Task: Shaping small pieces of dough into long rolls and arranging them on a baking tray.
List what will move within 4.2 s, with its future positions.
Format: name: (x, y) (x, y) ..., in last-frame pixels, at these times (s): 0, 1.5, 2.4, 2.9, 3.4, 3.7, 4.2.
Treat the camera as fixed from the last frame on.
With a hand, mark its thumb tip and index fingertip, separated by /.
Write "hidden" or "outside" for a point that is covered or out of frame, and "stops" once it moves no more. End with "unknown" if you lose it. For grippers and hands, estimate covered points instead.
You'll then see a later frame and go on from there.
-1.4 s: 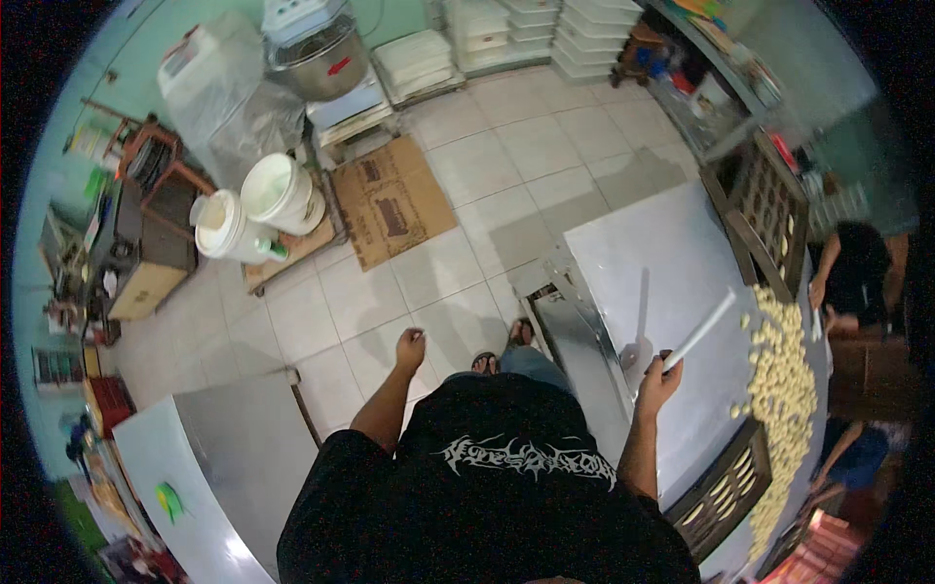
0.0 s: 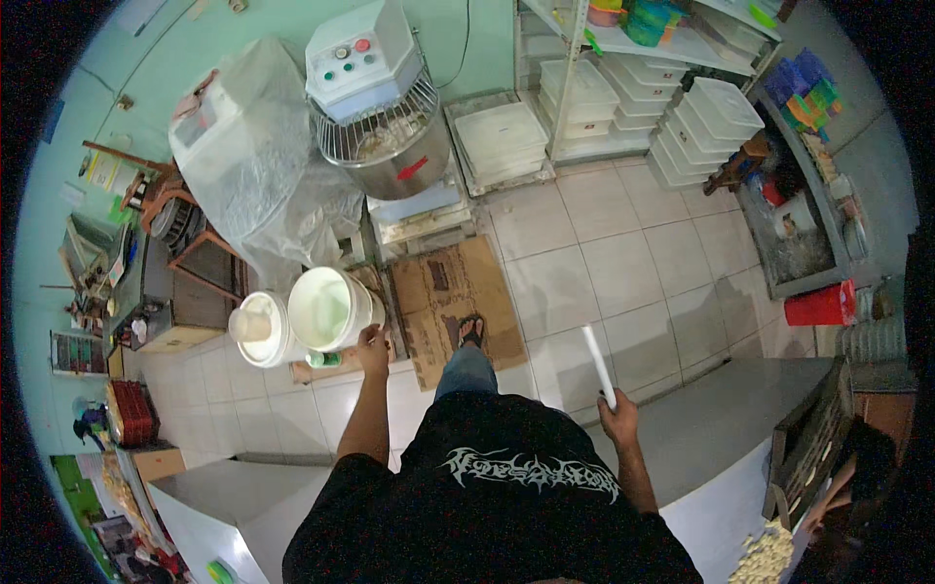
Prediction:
white rolling pin: (599, 368) (558, 438) (546, 437) (555, 523) (503, 546) (507, 565) outside
pale dough piece: hidden hidden hidden (501, 338) (642, 459) (689, 512) (689, 574)
left hand: (378, 329)/(377, 325) (359, 92)/(359, 78) (398, 341)/(393, 337) (502, 339)/(506, 335) (637, 466)/(649, 457) (688, 514)/(695, 509) (686, 576)/(691, 573)
right hand: (597, 399)/(604, 392) (533, 453)/(534, 454) (528, 454)/(526, 454) (541, 530)/(537, 532) (497, 545)/(489, 543) (503, 564)/(494, 559) outside

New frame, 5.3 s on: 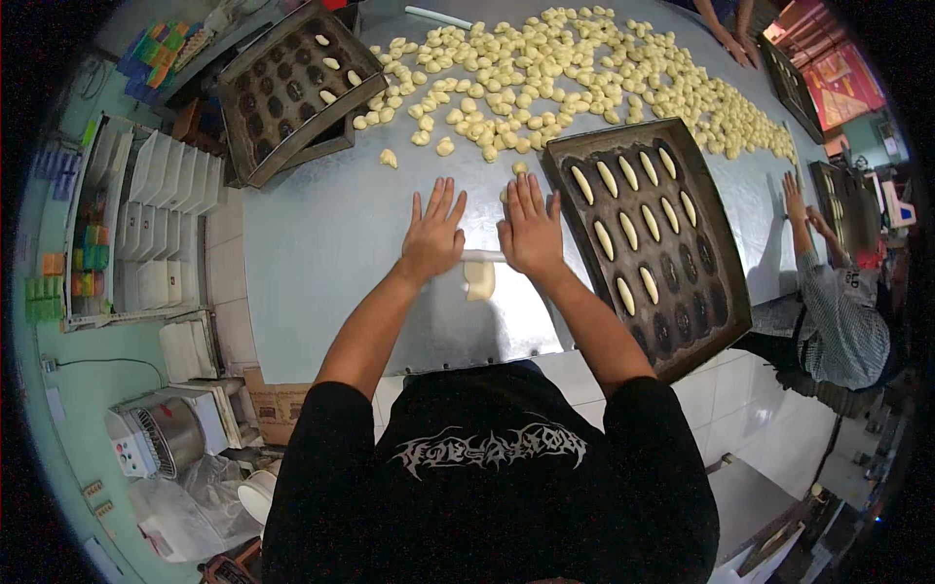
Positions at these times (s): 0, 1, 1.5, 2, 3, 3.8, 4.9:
white rolling pin: (484, 255) (536, 237) (536, 237) (536, 237) (536, 237) (527, 287) (541, 239)
pale dough piece: (479, 279) (477, 285) (474, 272) (471, 259) (668, 253) (668, 262) (668, 262)
pale dough piece: (387, 158) (387, 158) (387, 158) (387, 158) (404, 221) (480, 285) hidden
left hand: (459, 231)/(458, 193) (460, 325)/(466, 288) (415, 271)/(417, 258) (410, 184)/(400, 168) (399, 223)/(393, 215) (455, 291)/(473, 270) (478, 266)/(481, 230)
right hand: (502, 223)/(515, 185) (480, 311)/(488, 284) (446, 353)/(462, 310) (484, 251)/(489, 235) (669, 260)/(673, 256) (512, 292)/(512, 277) (486, 266)/(492, 235)

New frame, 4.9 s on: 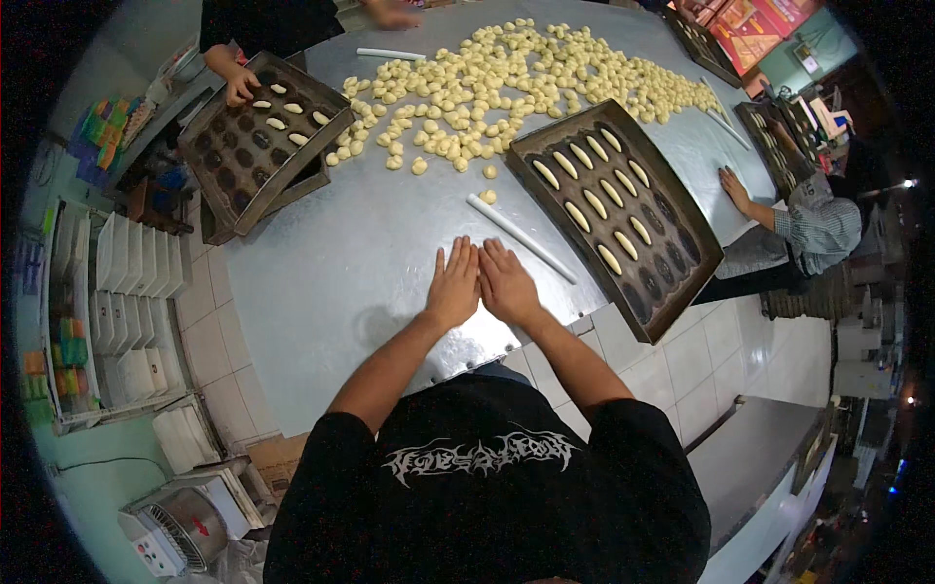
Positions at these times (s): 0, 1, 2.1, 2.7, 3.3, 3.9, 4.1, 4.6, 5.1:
white rolling pin: (522, 238) (522, 238) (522, 238) (517, 234) (494, 270) (530, 259) (537, 250) stops
pale dough piece: hidden (476, 265) (645, 221) (654, 225) stops
pale dough piece: (419, 166) (419, 166) (420, 218) (454, 252) (489, 287) (492, 291) (489, 302) (484, 284) (478, 266)
left hand: (475, 281)/(472, 246) (416, 220)/(420, 208) (418, 221)/(411, 215) (488, 309)/(493, 295) (476, 251)/(471, 215) (487, 293)/(479, 256) (486, 329)/(485, 290) (425, 273)/(427, 254) (408, 200)/(404, 185)
right hand: (484, 277)/(484, 248) (461, 218)/(479, 184) (649, 226)/(652, 222) (532, 265)/(535, 252) (509, 249)/(516, 217) (514, 275)/(518, 251) (498, 314)/(499, 289) (464, 353)/(466, 308) (473, 238)/(474, 217)

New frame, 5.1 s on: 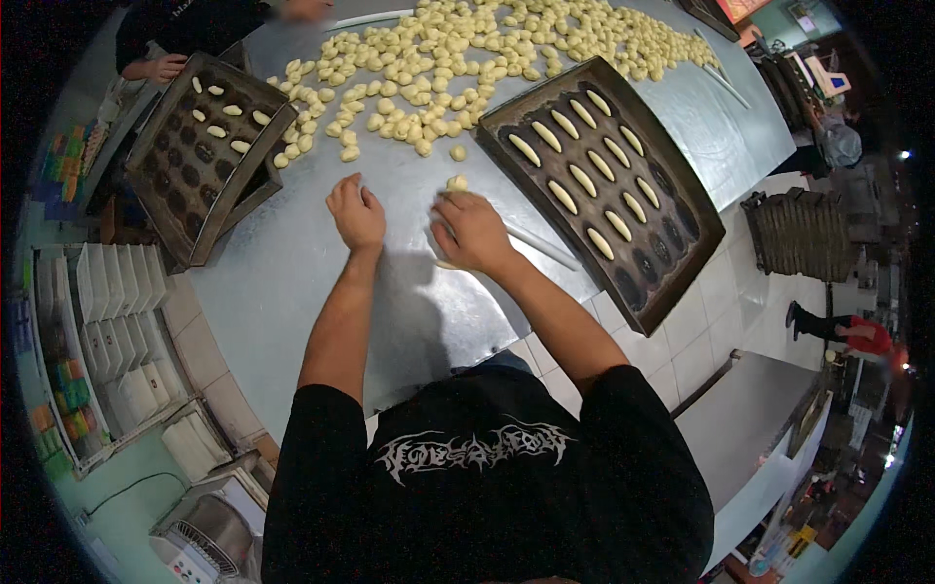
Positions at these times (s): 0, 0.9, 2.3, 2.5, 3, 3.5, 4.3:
white rolling pin: (523, 237) (523, 237) (473, 264) (469, 261) (522, 236) stops
pale dough piece: (447, 264) (649, 175) (665, 179) stops
pale dough piece: (349, 153) (359, 243) (470, 281) (468, 277) (470, 278) (469, 274) (468, 266)
left hand: (364, 191)/(358, 175) (360, 246)/(350, 242) (454, 252)/(450, 212) (455, 260)/(444, 218) (464, 279)/(457, 242) (424, 293)/(432, 274) (445, 199)/(446, 186)
right hand: (439, 231)/(438, 206) (672, 185)/(676, 175) (489, 247)/(501, 207) (485, 259)/(496, 223) (483, 267)/(480, 240) (443, 268)/(460, 228) (487, 273)/(488, 261)

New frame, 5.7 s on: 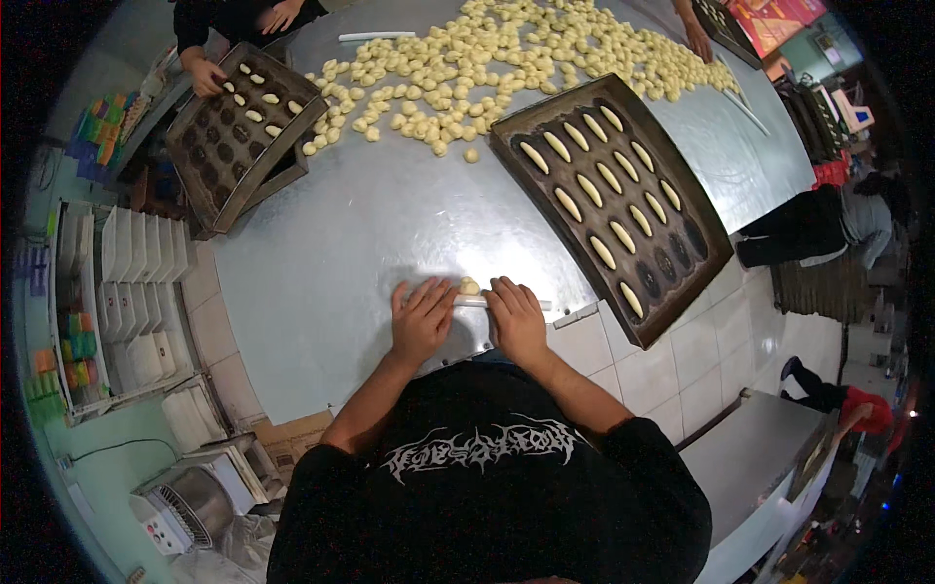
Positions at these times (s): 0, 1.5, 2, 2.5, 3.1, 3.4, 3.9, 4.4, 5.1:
white rolling pin: (479, 302) (538, 215) (538, 215) (538, 215) (538, 215) (538, 215) (533, 217) (480, 271) (516, 243)
pale dough piece: (469, 288) hidden hidden (503, 250) (649, 268) (646, 262) (653, 271) stops
pale dough piece: (440, 149) (440, 149) (440, 149) (440, 149) (425, 163) (417, 241) (447, 261) (477, 281) (478, 272)
left hand: (445, 307)/(453, 285) (426, 274)/(434, 258) (417, 208)/(417, 201) (453, 161)/(444, 144) (427, 166)/(424, 159) (416, 246)/(415, 235) (467, 294)/(478, 278) (462, 263)/(461, 224) (472, 277)/(466, 235)
right hand: (491, 310)/(488, 289) (447, 262)/(463, 226) (435, 239)/(448, 195) (520, 257)/(520, 247) (657, 276)/(661, 267) (652, 268)/(652, 264) (528, 246)/(535, 228) (490, 254)/(500, 217) (503, 257)/(510, 231)

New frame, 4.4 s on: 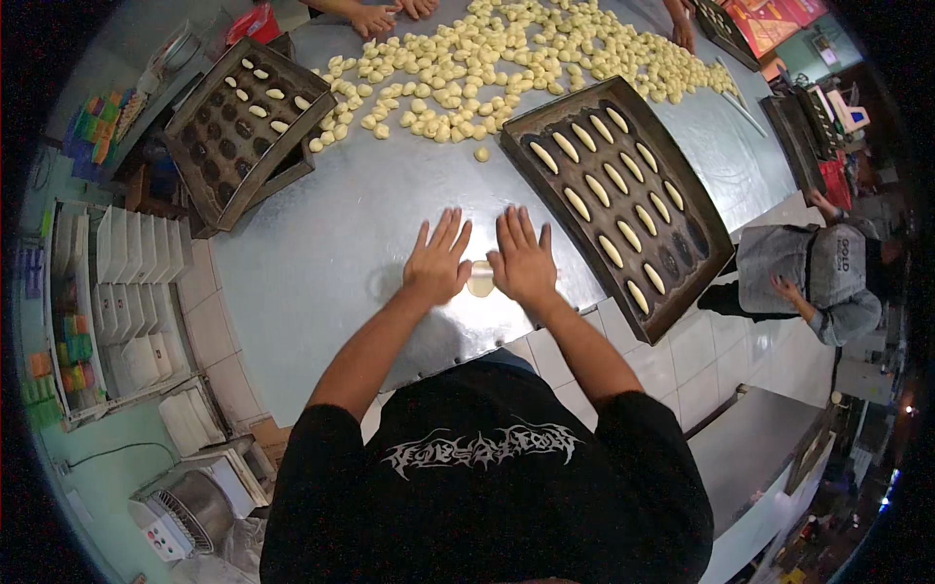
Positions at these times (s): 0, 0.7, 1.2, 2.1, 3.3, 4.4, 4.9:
white rolling pin: (485, 270) (521, 242) (552, 219) (552, 219) (552, 219) (495, 257) (509, 242)
pale dough piece: (481, 280) (482, 271) (482, 267) (482, 261) (660, 252) (669, 258) (669, 258)
pale dough piece: hidden hidden hidden hidden (405, 250) (484, 273) (489, 281)
left hand: (466, 262)/(466, 222) (476, 276)/(470, 234) (456, 322)/(461, 298) (443, 166)/(443, 154) (403, 253)/(396, 246) (474, 232)/(469, 194) (482, 289)/(482, 248)
right hand: (495, 253)/(505, 216) (507, 256)/(515, 230) (463, 258)/(478, 229) (500, 272)/(500, 255) (663, 260)/(666, 252) (506, 235)/(519, 203) (522, 266)/(527, 241)

